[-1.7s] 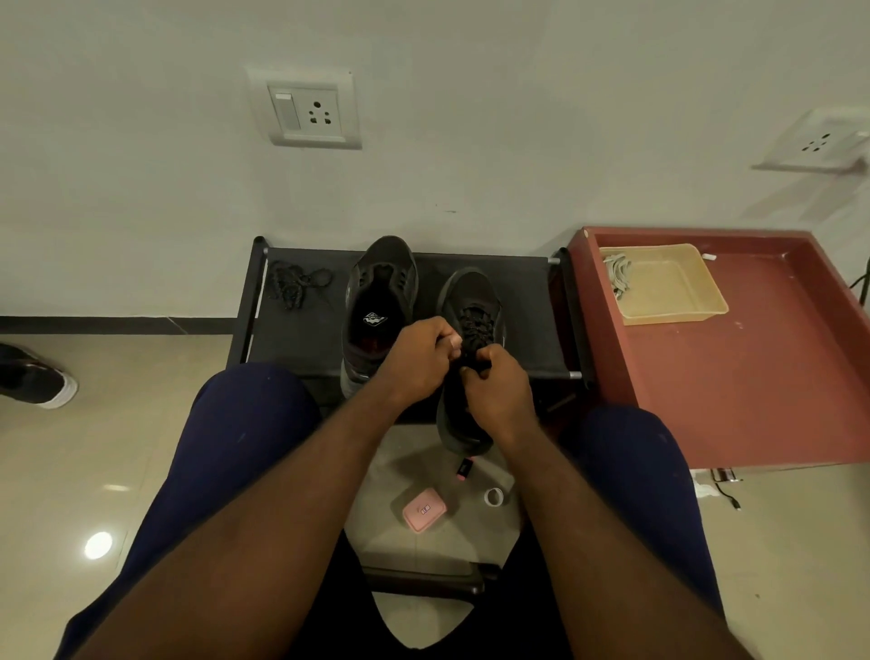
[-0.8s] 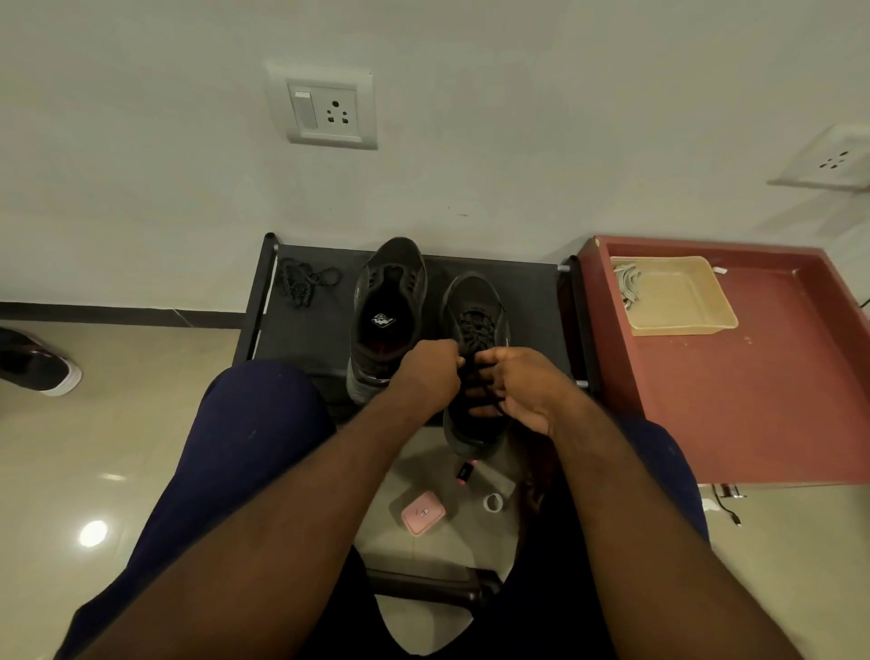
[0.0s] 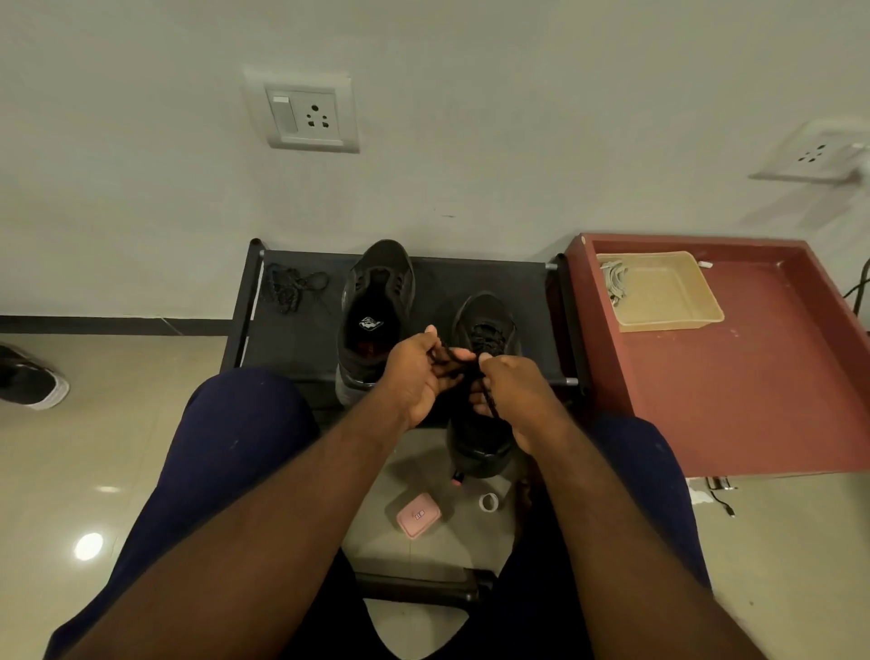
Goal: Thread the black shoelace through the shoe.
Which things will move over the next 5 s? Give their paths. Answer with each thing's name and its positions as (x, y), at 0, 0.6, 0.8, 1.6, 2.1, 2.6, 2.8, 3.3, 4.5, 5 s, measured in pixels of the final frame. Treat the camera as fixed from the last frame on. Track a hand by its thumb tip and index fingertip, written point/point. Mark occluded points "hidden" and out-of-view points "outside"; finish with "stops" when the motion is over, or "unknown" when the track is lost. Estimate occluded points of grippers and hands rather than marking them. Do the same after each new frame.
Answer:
black sneaker: (483, 381) (465, 376) stops
black shoelace: (478, 354) (457, 347) (454, 352) (458, 351) (453, 340) (450, 339) (451, 337) (447, 337) (451, 342) (461, 338)
left hand: (435, 332)/(446, 346) (429, 326)/(436, 344) (439, 377)/(440, 383) (441, 372)/(451, 374) (441, 357)/(444, 365) (433, 341)/(421, 362) (431, 338)/(419, 361) (414, 331)/(396, 349) (425, 373)/(431, 380) (448, 353)/(460, 355)
right hand: (483, 356)/(469, 372) (475, 341)/(460, 365) (472, 383)/(449, 383) (484, 379)/(464, 369) (455, 387)/(470, 341) (456, 377)/(468, 355) (456, 373)/(467, 347) (454, 374)/(470, 346) (460, 373)/(485, 330) (458, 372)/(477, 342)

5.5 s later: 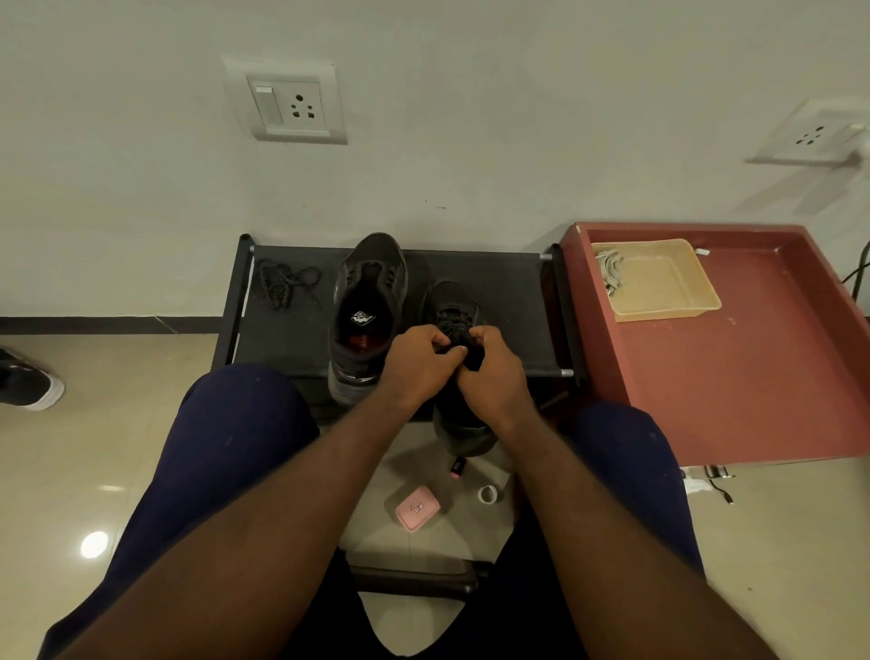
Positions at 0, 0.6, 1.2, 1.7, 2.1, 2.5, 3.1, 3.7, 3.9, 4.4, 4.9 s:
left hand: (458, 347)/(449, 348) (442, 347)/(442, 359) (439, 350)/(444, 349) (442, 357)/(443, 354) (440, 352)/(441, 349) (448, 347)/(452, 350) (438, 332)/(441, 343) (444, 338)/(441, 355) (445, 343)/(446, 357) (449, 342)/(454, 357) (442, 350)/(457, 352)
right hand: (457, 361)/(467, 336) (472, 368)/(457, 334) (468, 367)/(453, 352) (476, 370)/(459, 363) (450, 358)/(451, 352) (468, 360)/(456, 349) (472, 351)/(457, 339) (461, 363)/(460, 352) (461, 364)/(465, 360) (466, 342)/(466, 344) (474, 342)/(471, 341)

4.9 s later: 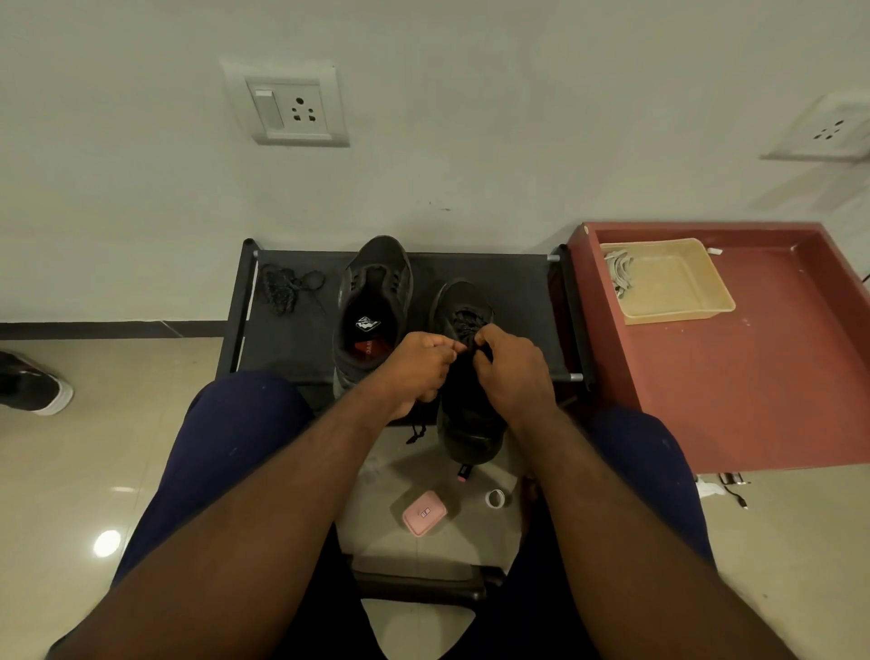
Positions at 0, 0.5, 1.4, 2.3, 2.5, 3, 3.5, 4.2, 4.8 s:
black shoelace: (462, 335) (460, 332) (475, 338) (496, 320) (490, 334) (470, 329) stops
left hand: (447, 356)/(463, 357) (443, 347)/(452, 340) (454, 348)/(451, 347) (461, 322)/(452, 262) (493, 347)/(509, 338) (454, 322)/(472, 329) (443, 318)/(441, 279) (480, 353)/(485, 353) (471, 338)/(466, 340)
right hand: (480, 348)/(477, 346) (482, 355)/(474, 334) (489, 385)/(506, 385) (550, 317)/(546, 304) (502, 331)/(504, 328) (477, 346)/(485, 312) (504, 347)/(493, 329) (488, 339)/(497, 335) (495, 355)/(484, 349)

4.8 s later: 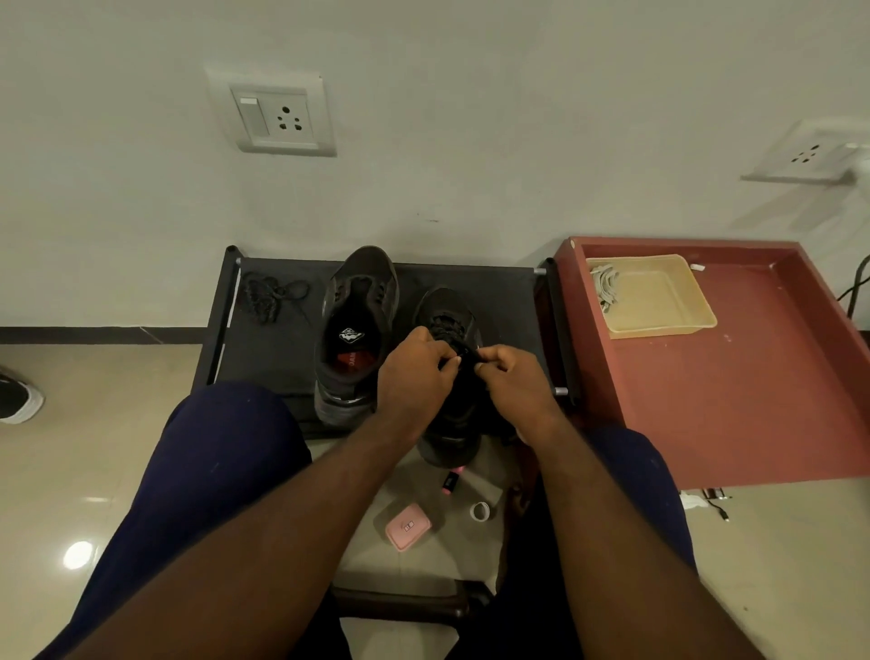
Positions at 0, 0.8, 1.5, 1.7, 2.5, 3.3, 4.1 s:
left hand: (456, 352)/(451, 353) (452, 346)/(450, 348) (451, 348)/(447, 348) (454, 347)/(446, 349) (467, 351)/(447, 353) (474, 367)/(453, 329) (427, 352)/(433, 355)
right hand: (480, 369)/(469, 362) (477, 365)/(463, 354) (474, 337)/(467, 343) (511, 301)/(503, 304) (488, 340)/(488, 342) (494, 333)/(505, 365) (516, 333)/(519, 328)

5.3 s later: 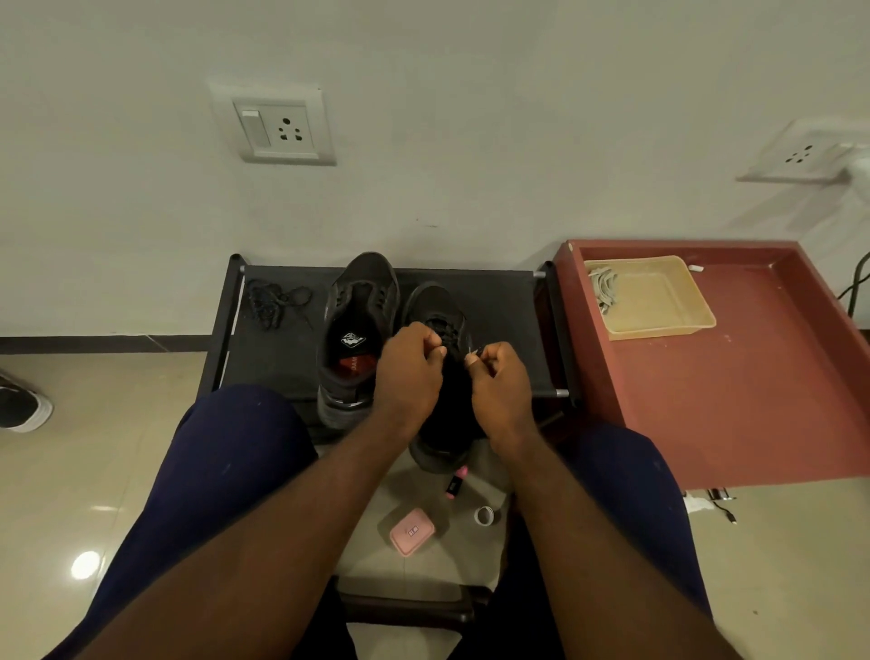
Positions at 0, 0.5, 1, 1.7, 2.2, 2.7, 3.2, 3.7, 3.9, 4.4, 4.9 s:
black sneaker: (444, 377) (441, 379) (442, 387) (444, 396) (444, 396) (444, 396) (444, 396) (444, 396) (444, 396) (445, 389) (439, 354)
black shoelace: (453, 342) (441, 343) (440, 352) (443, 347) (452, 361) (457, 384) (456, 364) (460, 341) (468, 327) (494, 210) (493, 129)
left hand: (441, 346)/(435, 345) (435, 383)/(420, 366) (420, 383)/(425, 350) (426, 268)/(432, 273) (274, 65)/(296, 70) outside outside outside outside outside outside
right hand: (471, 356)/(473, 363) (456, 388)/(450, 365) (464, 390)/(442, 369) (493, 292)/(489, 280) (583, 144)/(572, 135) (611, 9)/(569, 13) outside (507, 12)/(466, 62) outside/(489, 43) outside outside

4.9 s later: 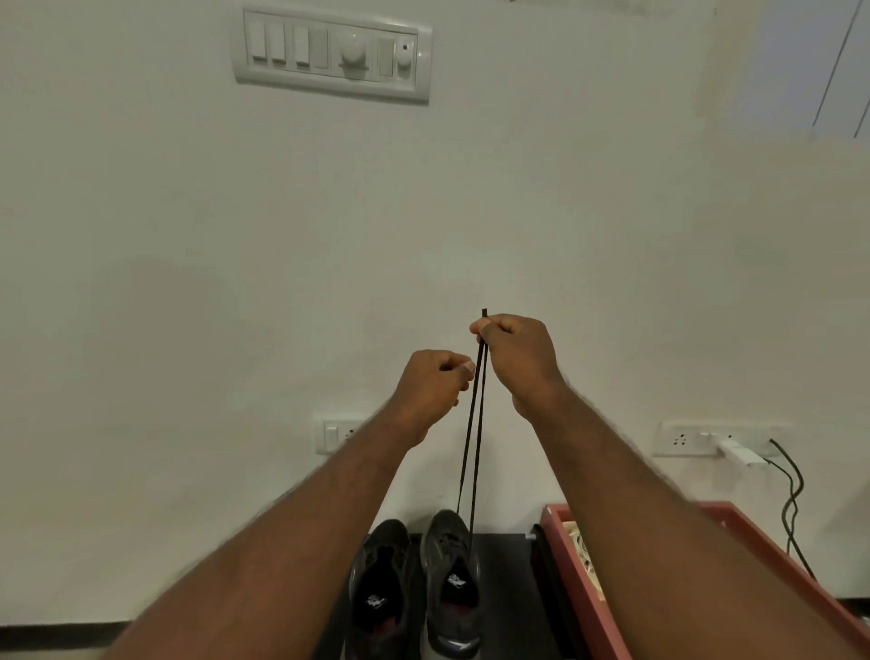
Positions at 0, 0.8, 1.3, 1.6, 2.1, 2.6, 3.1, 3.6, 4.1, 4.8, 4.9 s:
black sneaker: (453, 588) (445, 601) (456, 647) (455, 654) (455, 639) (442, 643) (441, 649) (441, 649) (448, 630) (443, 643) (441, 647)
black shoelace: (470, 456) (458, 501) (470, 523) (448, 535) (463, 513) (463, 515) (454, 527) (448, 589) stops
left hand: (468, 363)/(475, 367) (425, 389)/(437, 399) (451, 391)/(462, 400) (426, 422)/(439, 431) (449, 376)/(464, 385) (461, 369)/(473, 384) (457, 386)/(467, 401) (429, 478)/(405, 453) (440, 602)/(433, 618) (441, 620)/(451, 623) (436, 621)/(448, 625)
right hand: (487, 324)/(471, 327) (513, 342)/(501, 346) (512, 350)/(502, 352) (510, 408)/(497, 410) (496, 362)/(481, 366) (506, 362)/(488, 365) (506, 378)/(490, 380) (493, 501)/(528, 468) (452, 609)/(446, 634) (449, 615)/(443, 606) (445, 620)/(435, 619)

